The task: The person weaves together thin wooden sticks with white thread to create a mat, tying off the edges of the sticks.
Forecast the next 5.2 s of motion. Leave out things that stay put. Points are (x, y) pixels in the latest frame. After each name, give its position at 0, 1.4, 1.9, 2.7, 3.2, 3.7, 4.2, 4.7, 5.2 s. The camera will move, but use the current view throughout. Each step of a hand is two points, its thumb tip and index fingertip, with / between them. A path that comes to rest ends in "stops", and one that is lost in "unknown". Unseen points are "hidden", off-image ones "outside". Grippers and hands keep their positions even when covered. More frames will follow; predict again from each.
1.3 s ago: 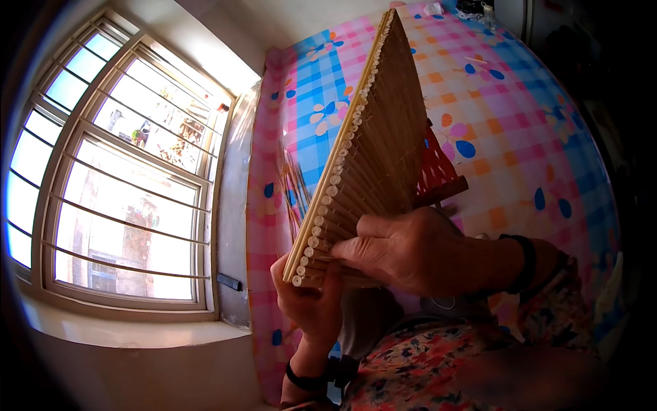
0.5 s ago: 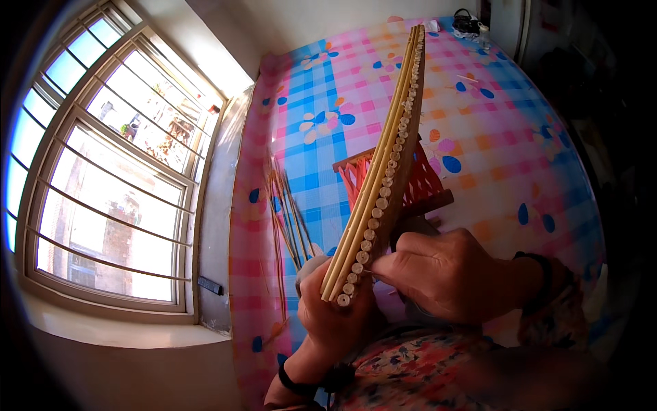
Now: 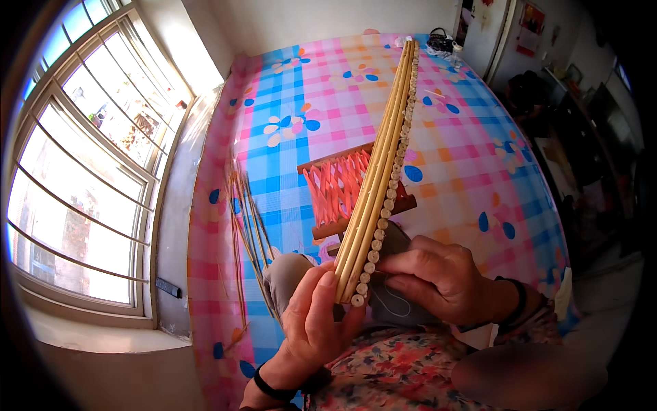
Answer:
woven stick mat: (382, 170) (384, 176) (379, 179) (370, 178) (359, 154) (330, 156) (328, 146) stops
white thread with needle: (393, 302) (395, 300) (394, 299) (387, 297) (397, 302) (398, 274) (360, 272) hidden hidden
left hand: (360, 293)/(327, 272) (368, 297)/(352, 281) (367, 301)/(351, 279) (360, 296)/(334, 275) (332, 263)/(295, 243) (292, 234)/(246, 209) (271, 229)/(228, 197) (263, 238)/(215, 202) (257, 238)/(210, 205)
right hand: (395, 285)/(384, 266) (419, 293)/(408, 277) (415, 291)/(401, 275) (399, 281)/(386, 271) (362, 260)/(374, 249) (413, 235)/(420, 230) (322, 235)/(314, 221) (289, 241)/(280, 211) (288, 237)/(272, 210)

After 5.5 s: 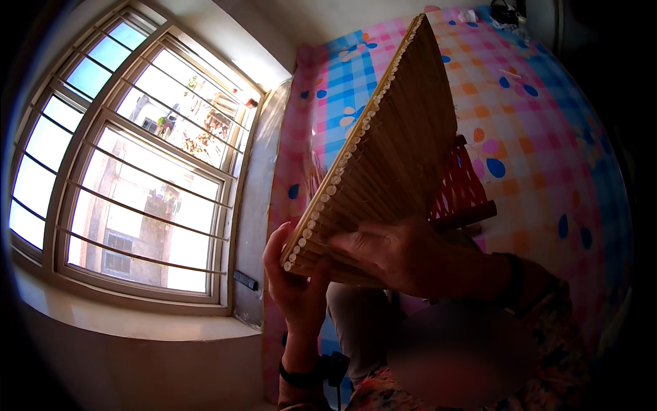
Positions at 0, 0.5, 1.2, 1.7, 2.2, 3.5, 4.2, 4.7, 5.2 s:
woven stick mat: (395, 159) (400, 162) (415, 179) (433, 185) (439, 188) (435, 197) (428, 197) (425, 202) (428, 203)
white thread with needle: hidden hidden (431, 326) (440, 324) (445, 326) (439, 327) (436, 328) (431, 329) (429, 327)
left hand: (326, 259)/(278, 227) (347, 271)/(294, 239) (386, 301)/(340, 280) (394, 305)/(353, 291) (396, 309)/(363, 285) (401, 316)/(361, 292) stops
right hand: (350, 273)/(338, 238) (386, 272)/(366, 253) (421, 284)/(403, 274) (435, 289)/(420, 277) (439, 302)/(425, 290) (434, 304)/(415, 298) (426, 304)/(407, 295) (420, 306)/(399, 294) (425, 304)/(402, 296)

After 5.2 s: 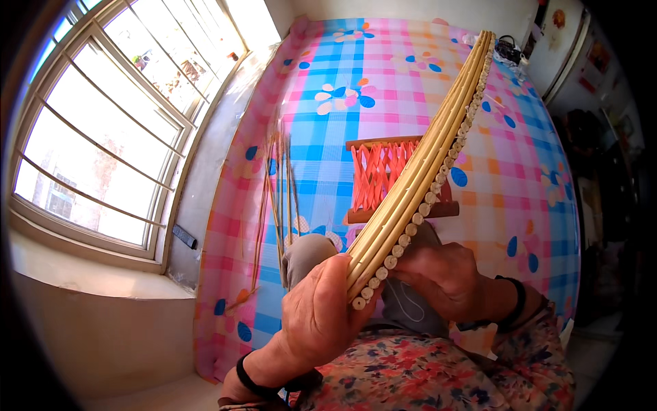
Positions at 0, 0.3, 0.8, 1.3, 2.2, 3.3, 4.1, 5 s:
woven stick mat: (425, 173) (430, 176) (461, 214) (460, 223) (457, 170) (462, 165) (453, 154) (427, 139)
white thread with needle: (407, 302) (408, 306) (439, 334) (437, 325) (435, 309) (420, 286) (435, 305) (435, 296)
left hand: (375, 287)/(343, 251) (377, 290)/(351, 255) (416, 314)/(411, 281) (407, 321)/(411, 291) (383, 261)/(361, 233) (388, 255)/(372, 224) (372, 238)/(347, 206) (334, 218)/(306, 182)
right hand: (401, 279)/(384, 265) (400, 277)/(393, 263) (445, 304)/(434, 293) (438, 311)/(439, 298) (416, 264)/(424, 262) (423, 256)/(427, 245) (393, 249)/(402, 241) (394, 239)/(394, 217)

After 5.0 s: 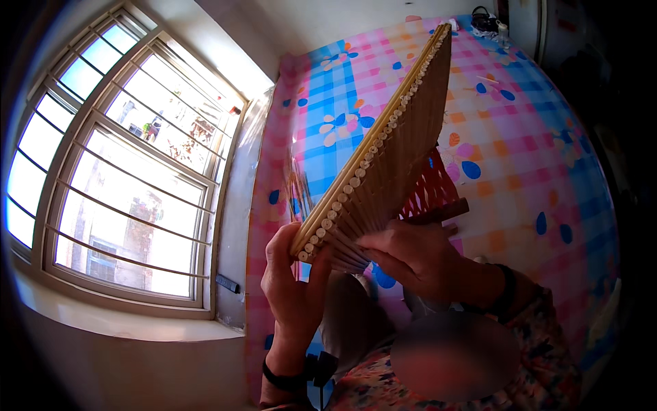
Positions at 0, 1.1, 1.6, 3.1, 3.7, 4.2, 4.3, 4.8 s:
woven stick mat: (392, 159) (389, 158) (407, 167) (420, 177) stops
white thread with needle: (421, 305) hidden hidden (427, 316) (428, 321) (428, 325) (427, 320) (425, 313)
left hand: (326, 251)/(294, 227) (321, 257)/(289, 230) (352, 280)/(319, 251) (369, 286)/(337, 255) stops
right hand: (374, 260)/(367, 242) (367, 263)/(348, 237) (398, 277)/(379, 262) (415, 279)/(403, 264) (402, 275)/(388, 259) (395, 280)/(387, 263) (399, 279)/(390, 260) (414, 285)/(409, 264)

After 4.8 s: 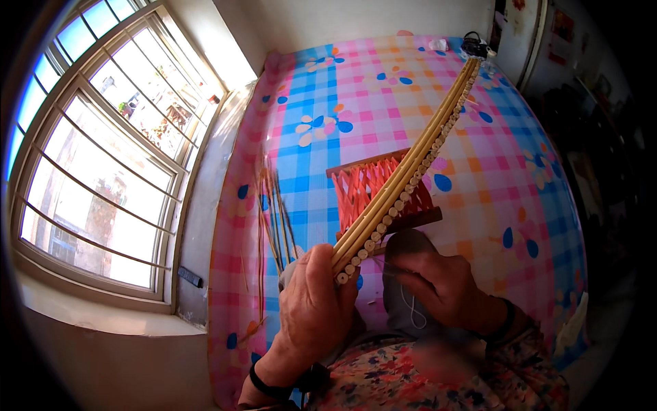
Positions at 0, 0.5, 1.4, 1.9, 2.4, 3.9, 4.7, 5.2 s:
woven stick mat: (413, 175) (411, 174) (403, 175) (394, 171) (386, 170) (416, 221) (399, 174) (389, 165)
white thread with needle: (413, 306) (411, 304) (411, 314) (409, 314) (404, 312) hidden (409, 306) (407, 291)
left hand: (352, 278)/(326, 242) (353, 281)/(328, 246) (353, 290)/(327, 251) (348, 289)/(320, 252) (346, 288)/(319, 250) (399, 316)/(398, 293) (354, 249)/(316, 226) (331, 233)/(301, 212)
right hand: (401, 279)/(398, 258) (401, 281)/(394, 268) (393, 280)/(385, 270) (385, 274)/(377, 264) (379, 271)/(369, 256) (430, 306)/(436, 304) (374, 265)/(383, 261) (374, 235)/(381, 219)

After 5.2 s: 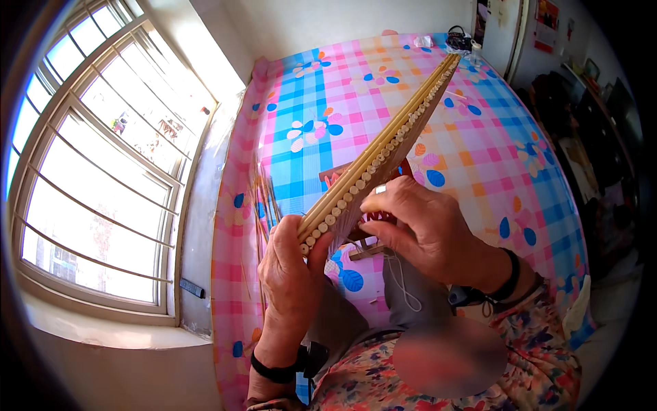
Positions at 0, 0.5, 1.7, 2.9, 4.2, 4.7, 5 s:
woven stick mat: (380, 164) (379, 163) (366, 162) (362, 152) (446, 221) stops
white thread with needle: (404, 286) (412, 301) (352, 251) (417, 242) (448, 325) (439, 340) (430, 341)
left hand: (327, 234)/(296, 216) (321, 235)/(297, 216) (306, 235)/(277, 215) (324, 233)/(291, 201) (417, 334)/(429, 310) (414, 374)/(428, 360) (402, 359)/(408, 352)
right hand: (369, 233)/(374, 217) (339, 243)/(343, 236) (364, 305)/(370, 294) (530, 196)/(523, 202) (453, 347)/(451, 344) (448, 361)/(450, 355) (447, 356)/(447, 350)

